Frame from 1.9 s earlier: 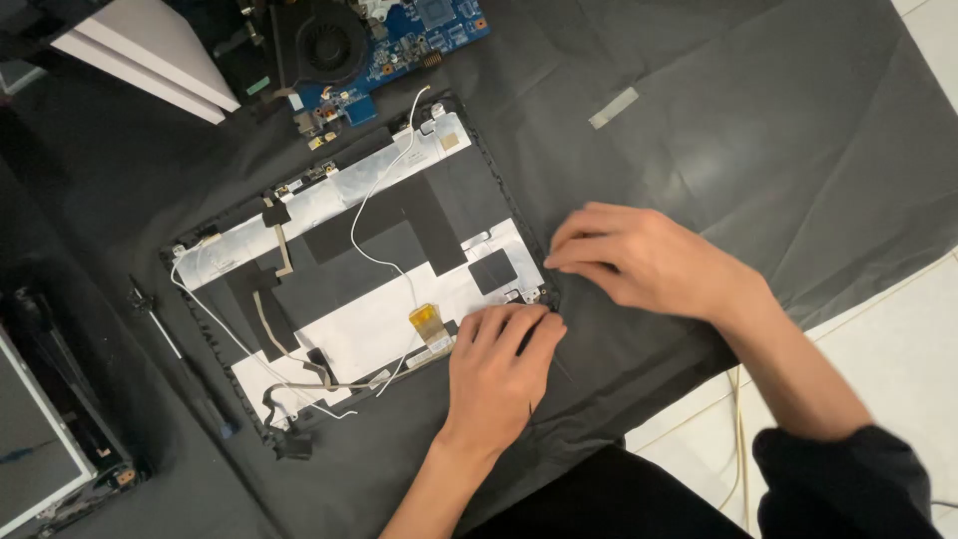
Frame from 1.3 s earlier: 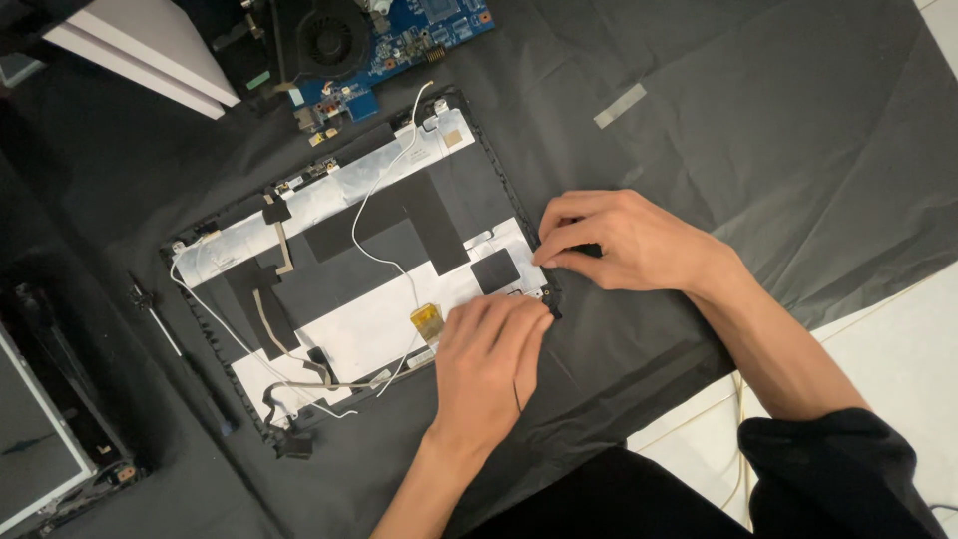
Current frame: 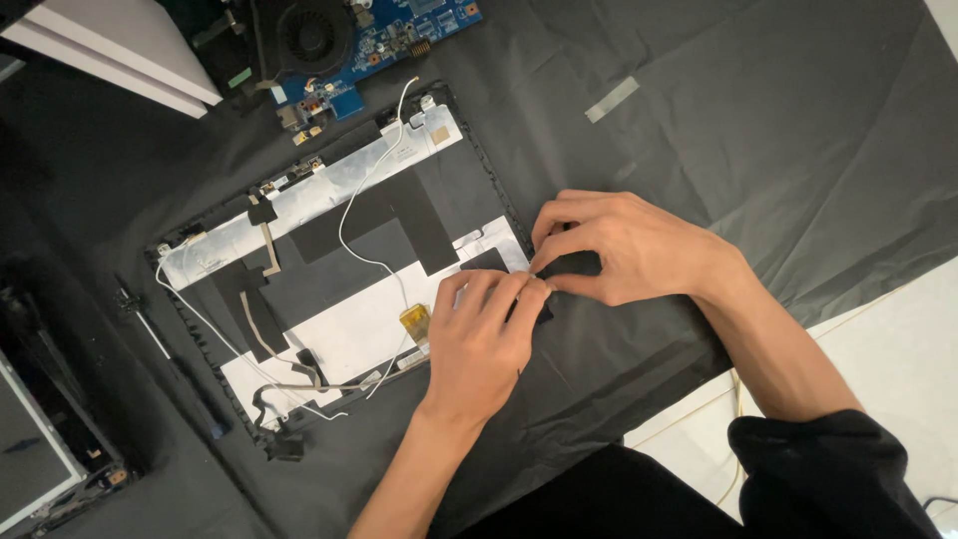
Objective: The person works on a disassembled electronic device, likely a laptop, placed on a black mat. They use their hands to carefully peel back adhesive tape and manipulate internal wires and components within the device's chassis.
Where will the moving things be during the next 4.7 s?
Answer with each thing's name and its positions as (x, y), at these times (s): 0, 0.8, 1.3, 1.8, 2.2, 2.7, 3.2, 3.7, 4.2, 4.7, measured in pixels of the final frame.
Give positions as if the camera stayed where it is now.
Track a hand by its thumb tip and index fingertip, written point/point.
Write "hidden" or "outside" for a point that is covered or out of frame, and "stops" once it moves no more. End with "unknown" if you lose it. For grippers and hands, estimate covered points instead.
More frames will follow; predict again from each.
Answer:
left hand: (534, 305)/(539, 283) (527, 301)/(537, 292) (530, 298)/(529, 291) (530, 286)/(531, 278) (528, 298)/(524, 290) (526, 301)/(526, 292) (533, 298)/(537, 296) (531, 305)/(524, 303) (523, 310)/(525, 305) (530, 300)/(528, 289)

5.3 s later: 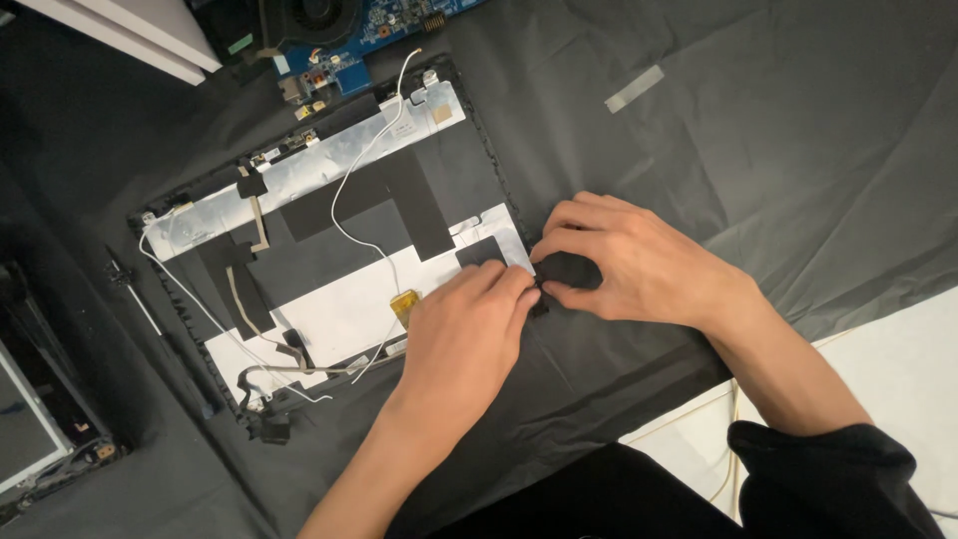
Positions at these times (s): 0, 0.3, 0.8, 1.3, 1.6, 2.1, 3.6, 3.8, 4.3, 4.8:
thin black antenna wire: (537, 286) (541, 283) (549, 279) (547, 284) (546, 285) (545, 286) (549, 290) (551, 284) (571, 291) (558, 295)
right hand: (558, 290)/(546, 261) (556, 291)/(546, 261) (559, 281)/(548, 260) (558, 287)/(545, 261) (558, 287)/(550, 263) (556, 286)/(553, 265) (592, 326)/(560, 298) (597, 323)/(563, 298) (602, 321)/(591, 320) (599, 321)/(598, 327)

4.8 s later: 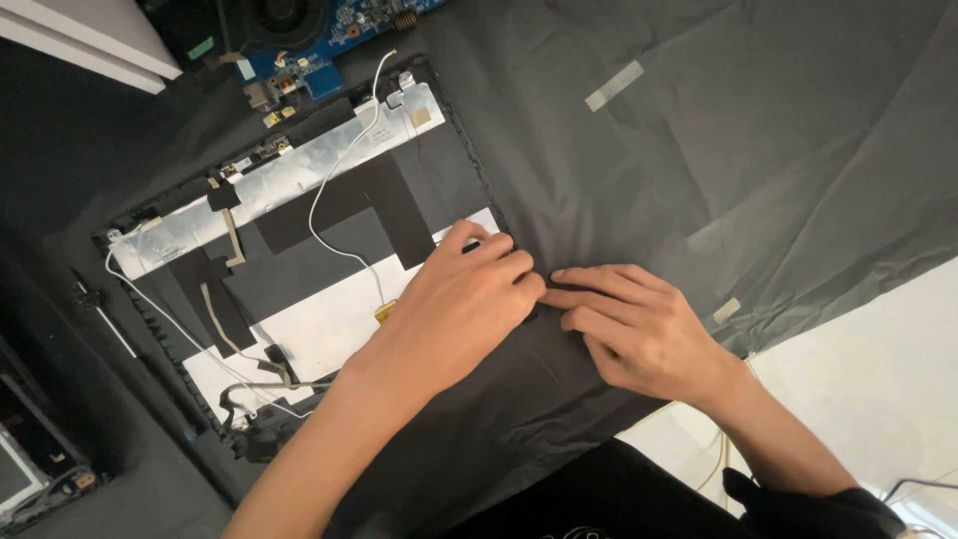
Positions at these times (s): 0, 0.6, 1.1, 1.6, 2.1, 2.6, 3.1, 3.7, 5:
thin black antenna wire: (542, 293) (520, 311) (525, 297) (531, 297) (531, 289) stops
left hand: (508, 299)/(514, 300) (511, 328)/(505, 314) (530, 316)/(512, 265) (522, 315)/(516, 259) (510, 307)/(507, 267) (514, 307)/(507, 255) (520, 300)/(508, 245) (515, 297)/(510, 240) (522, 318)/(522, 256)
right hand: (584, 318)/(583, 324) (581, 315)/(575, 311) (535, 273)/(551, 272) (547, 257)/(546, 238) (517, 236)/(499, 180) (535, 238)/(505, 172) (543, 233)/(508, 175) (533, 256)/(493, 182) (544, 246)/(494, 178)

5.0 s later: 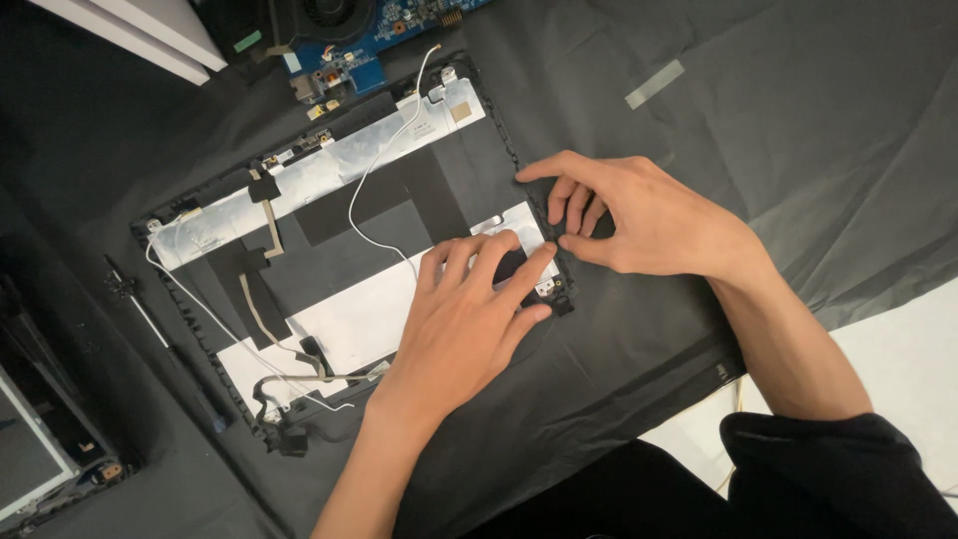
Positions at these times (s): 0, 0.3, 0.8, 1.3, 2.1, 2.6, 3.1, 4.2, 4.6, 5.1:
white antenna wire: (334, 409) (334, 409) (334, 409) (334, 409) (334, 409) (334, 409) (334, 409) (334, 409) (334, 409) (385, 386)
thin black antenna wire: (560, 279) (559, 278) (558, 275) (560, 275) (561, 279) (558, 295) (557, 305) (545, 291) (545, 291) hidden
left hand: (547, 313)/(549, 252) (545, 300)/(534, 241) (545, 291)/(535, 228) (534, 293)/(543, 242) (502, 303)/(549, 260) (561, 345)/(546, 305) (530, 330)/(544, 316) (404, 538)/(403, 523) (239, 422)/(214, 393) (173, 266)/(160, 269)
right hand: (569, 243)/(521, 175) (573, 240)/(521, 173) (561, 246)/(518, 174) (566, 246)/(520, 174) (557, 237)/(517, 175) (548, 244)/(513, 180) (548, 245)/(516, 202) (535, 245)/(506, 201) (523, 240)/(496, 197) (553, 212)/(524, 174)

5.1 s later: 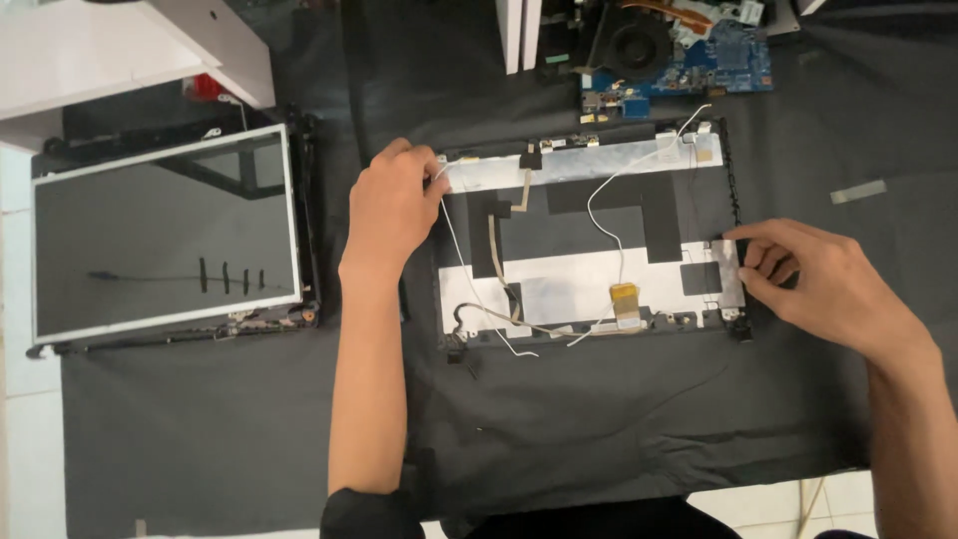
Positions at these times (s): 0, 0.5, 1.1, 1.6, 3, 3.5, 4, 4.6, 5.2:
white antenna wire: (518, 355) (512, 331) (339, 279) (248, 421) (299, 335) (306, 324) (294, 323) (299, 320) (305, 319)
left hand: (442, 180)/(432, 178) (433, 185)/(428, 182) (365, 189)/(359, 192) (238, 288)/(218, 285) (429, 162)/(426, 158) (421, 152)/(425, 151) (419, 158)/(423, 161) (417, 159)/(429, 156) (423, 159)/(432, 162)
right hand: (743, 274)/(732, 235) (550, 235)/(544, 204) (497, 207)/(495, 193) (494, 204)/(487, 188) (497, 213)/(464, 174) (494, 208)/(466, 167) (495, 210)/(465, 171) stops

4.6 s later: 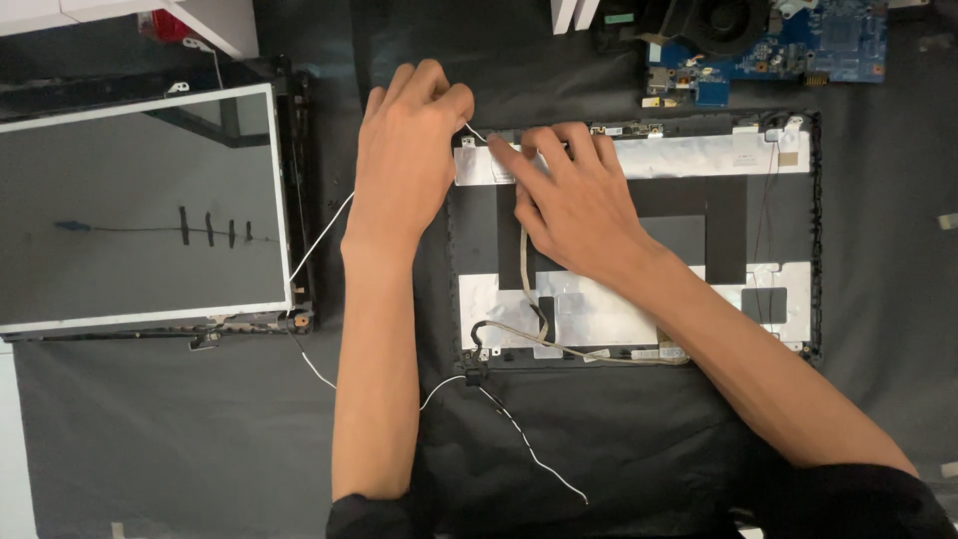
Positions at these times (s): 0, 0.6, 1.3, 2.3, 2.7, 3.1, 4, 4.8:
left hand: (440, 124)/(455, 123) (447, 125)/(458, 130) (450, 138)/(453, 143) (454, 116)/(451, 122) (446, 121)/(452, 129) (454, 124)/(454, 131) (438, 132)/(458, 129) (432, 141)/(450, 138)
right hand: (523, 192)/(495, 139) (524, 195)/(492, 147) (528, 196)/(494, 149) (528, 193)/(492, 142) (530, 195)/(496, 145) (529, 195)/(497, 145) (532, 192)/(496, 141) (504, 163)/(484, 140)

